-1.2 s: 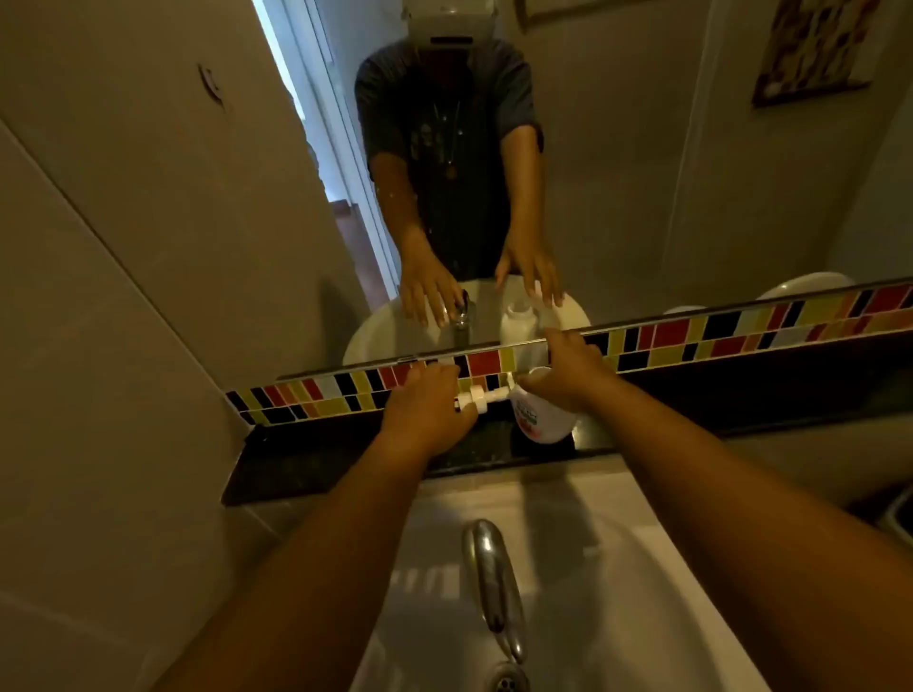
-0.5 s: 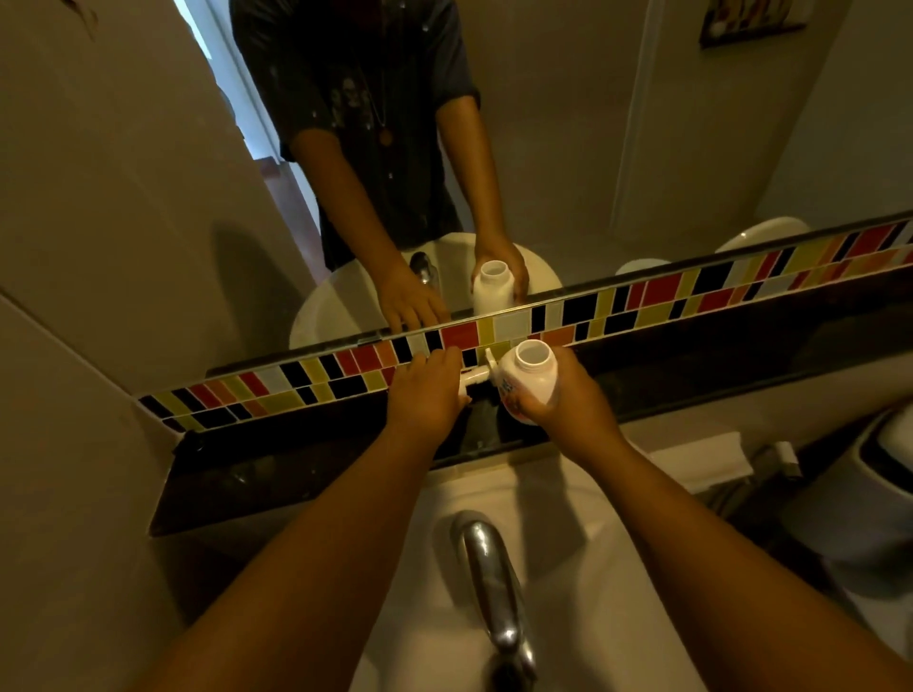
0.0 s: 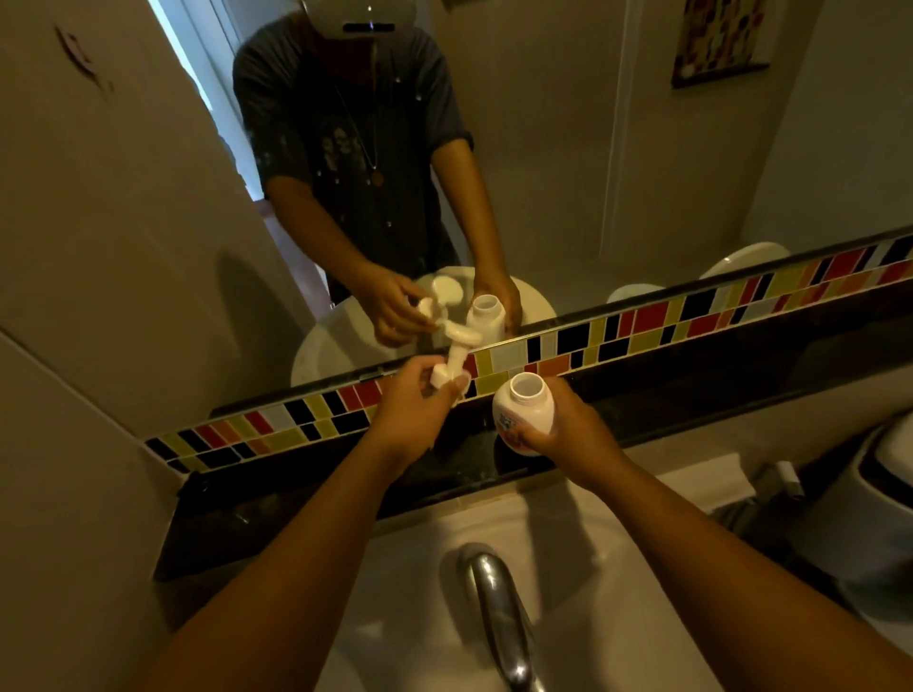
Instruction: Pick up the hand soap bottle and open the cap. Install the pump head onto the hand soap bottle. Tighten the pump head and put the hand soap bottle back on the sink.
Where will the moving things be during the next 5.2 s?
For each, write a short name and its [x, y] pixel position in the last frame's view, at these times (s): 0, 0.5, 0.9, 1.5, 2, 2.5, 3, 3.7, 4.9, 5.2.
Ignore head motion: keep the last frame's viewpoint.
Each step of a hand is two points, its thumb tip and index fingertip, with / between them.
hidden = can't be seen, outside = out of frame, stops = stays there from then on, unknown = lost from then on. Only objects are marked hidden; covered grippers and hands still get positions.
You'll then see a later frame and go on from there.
white hand soap bottle: [524, 414] [515, 418] [517, 421] [509, 425] [504, 431] [487, 439] stops
white pump head: [454, 358] [490, 304] [513, 352] [500, 373] [499, 379] [484, 386] stops
left hand: [465, 374]/[453, 359] [500, 319]/[487, 299] [517, 373]/[505, 347] [499, 400]/[494, 368] [502, 437]/[489, 389] [487, 444]/[474, 398] [488, 445]/[474, 400] [492, 444]/[474, 399] [486, 443]/[472, 400] [485, 444]/[473, 402]
right hand: [505, 426]/[523, 386] [496, 431]/[511, 384] [498, 427]/[513, 384] [499, 440]/[500, 386] [506, 442]/[505, 378] [480, 422]/[482, 380] [483, 439]/[481, 386] [489, 445]/[493, 391] [478, 436]/[492, 387] [476, 420]/[488, 383]

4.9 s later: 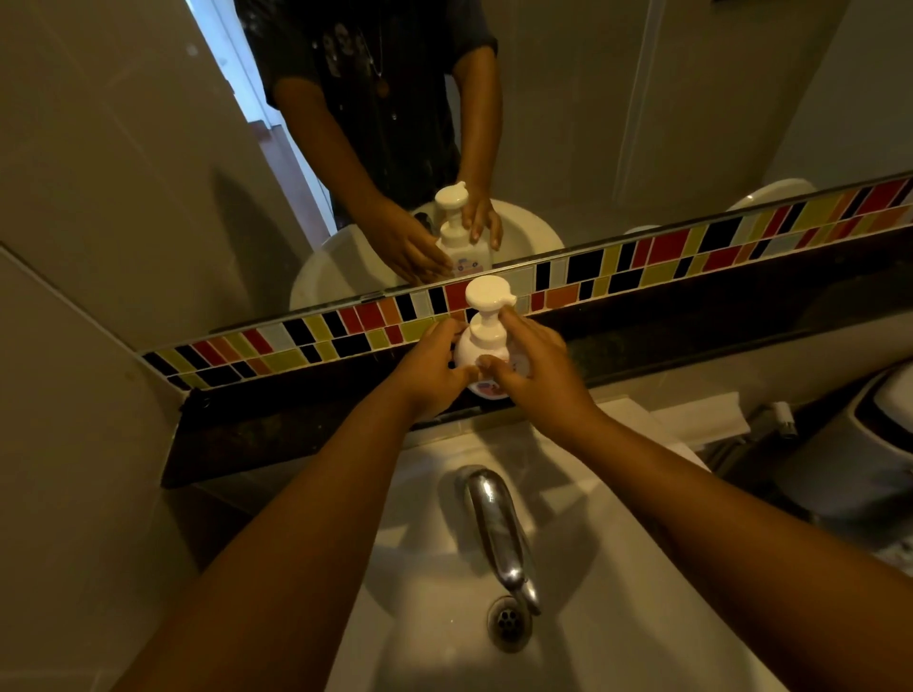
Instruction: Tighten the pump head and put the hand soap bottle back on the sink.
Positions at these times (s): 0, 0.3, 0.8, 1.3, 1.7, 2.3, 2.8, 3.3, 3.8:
white hand soap bottle: [486, 362] [491, 364] [485, 364] [487, 365] [485, 365] [465, 364] [464, 363] [465, 362] [436, 343]
white pump head: [488, 308] [490, 308] [489, 309] [489, 307] [488, 308] [458, 310] [453, 309] [453, 308] [428, 291]
left hand: [490, 367]/[477, 324] [488, 368]/[478, 327] [484, 366]/[477, 330] [490, 368]/[478, 331] [487, 363]/[477, 328] [456, 374]/[446, 329] [458, 373]/[446, 332] [457, 373]/[446, 331] [433, 351]/[417, 310]
right hand: [482, 358]/[499, 310] [481, 342]/[494, 306] [470, 336]/[491, 308] [475, 340]/[488, 306] [473, 336]/[493, 306] [470, 309]/[451, 242] [481, 295]/[451, 284] [473, 307]/[450, 275] [446, 340]/[450, 304]

